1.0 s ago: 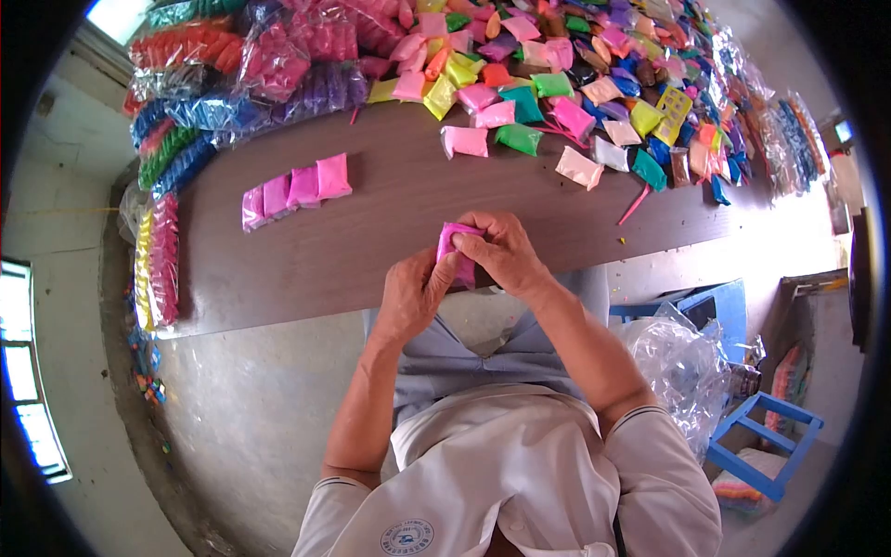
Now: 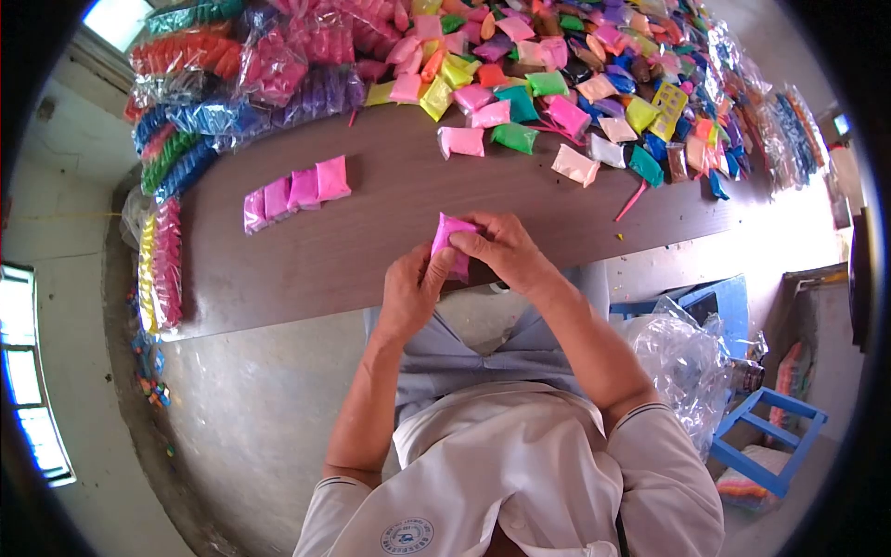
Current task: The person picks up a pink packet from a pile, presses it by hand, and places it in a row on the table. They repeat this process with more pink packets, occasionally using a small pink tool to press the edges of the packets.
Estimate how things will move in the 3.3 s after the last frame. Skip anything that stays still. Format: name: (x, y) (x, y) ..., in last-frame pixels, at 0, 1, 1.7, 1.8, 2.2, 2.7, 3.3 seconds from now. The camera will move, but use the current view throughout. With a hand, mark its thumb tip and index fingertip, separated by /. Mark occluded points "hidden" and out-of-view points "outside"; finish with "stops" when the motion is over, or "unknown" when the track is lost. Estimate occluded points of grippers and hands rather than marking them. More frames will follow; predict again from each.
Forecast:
pink packet: (452, 244) (452, 239) (451, 240) (454, 237) (464, 229) (451, 247) (457, 247)
left hand: (448, 251)/(444, 264) (450, 252)/(444, 260) (458, 258)/(446, 260) (460, 260)/(446, 258) (460, 260)/(449, 265) (449, 249)/(452, 246) (449, 261)/(445, 272)
right hand: (452, 239)/(446, 232) (447, 233)/(441, 229) (460, 234)/(472, 226) (448, 251)/(459, 238) (471, 227)/(459, 228) (456, 241)/(440, 240) (458, 252)/(449, 256)

